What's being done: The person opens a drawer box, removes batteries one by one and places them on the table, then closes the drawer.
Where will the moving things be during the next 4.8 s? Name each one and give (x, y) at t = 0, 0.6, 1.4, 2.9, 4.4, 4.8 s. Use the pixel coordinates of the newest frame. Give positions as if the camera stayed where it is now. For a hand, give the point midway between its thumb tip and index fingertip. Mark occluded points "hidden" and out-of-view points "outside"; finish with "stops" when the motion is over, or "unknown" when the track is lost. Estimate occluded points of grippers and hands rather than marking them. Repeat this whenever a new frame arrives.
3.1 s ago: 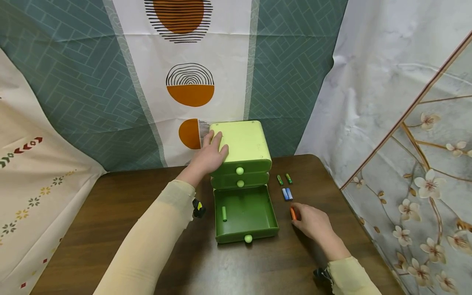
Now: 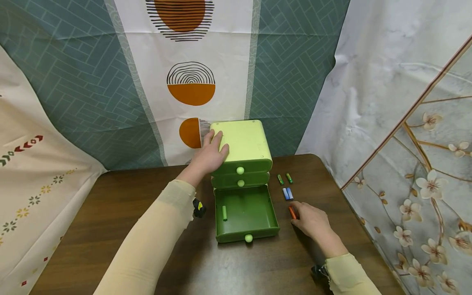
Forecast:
right hand: (289, 215) (290, 214) (284, 201) (246, 207) (228, 212) (224, 213)

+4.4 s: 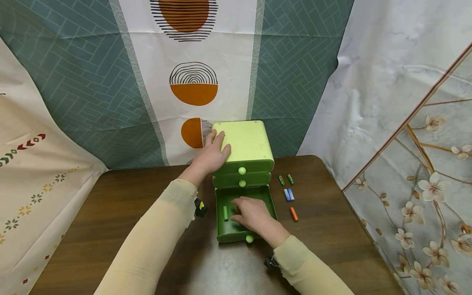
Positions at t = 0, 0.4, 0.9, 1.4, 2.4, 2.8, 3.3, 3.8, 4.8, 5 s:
light green battery: (226, 213) (226, 213) (226, 213) (225, 213) (226, 213) (227, 212) (230, 211) (239, 210) (266, 206) (272, 205)
right hand: (229, 213) (225, 214) (223, 213) (222, 214) (222, 215) (224, 213) (226, 212) (234, 212) (263, 207) (269, 207)

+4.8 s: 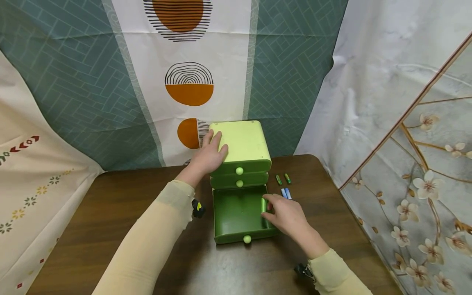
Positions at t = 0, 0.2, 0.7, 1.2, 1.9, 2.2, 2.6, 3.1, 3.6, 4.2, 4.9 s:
light green battery: (263, 206) (269, 205) (284, 205) (295, 204) (297, 209) stops
right hand: (260, 207) (266, 207) (281, 206) (293, 205) (295, 211) (294, 212) (293, 213) (293, 213) (296, 202) (293, 182) (287, 178)

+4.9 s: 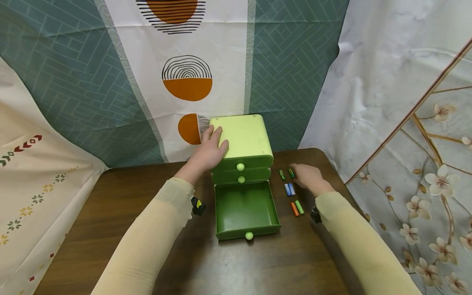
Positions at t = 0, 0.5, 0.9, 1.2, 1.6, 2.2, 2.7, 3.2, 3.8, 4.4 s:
right hand: (290, 174) (289, 173) (287, 172) (286, 172) (285, 172) (286, 172) (282, 175) (276, 189) (266, 209) (253, 229)

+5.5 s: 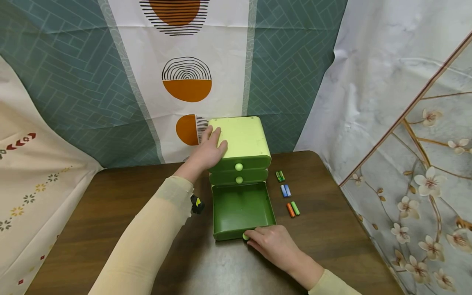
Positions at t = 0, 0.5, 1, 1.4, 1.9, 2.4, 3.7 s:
green drawer with round knob: (243, 211) (243, 209) (241, 205) (241, 200) (239, 197) (239, 194) (237, 189)
right hand: (244, 240) (244, 236) (243, 229) (243, 222) (242, 213) (240, 206) (238, 194)

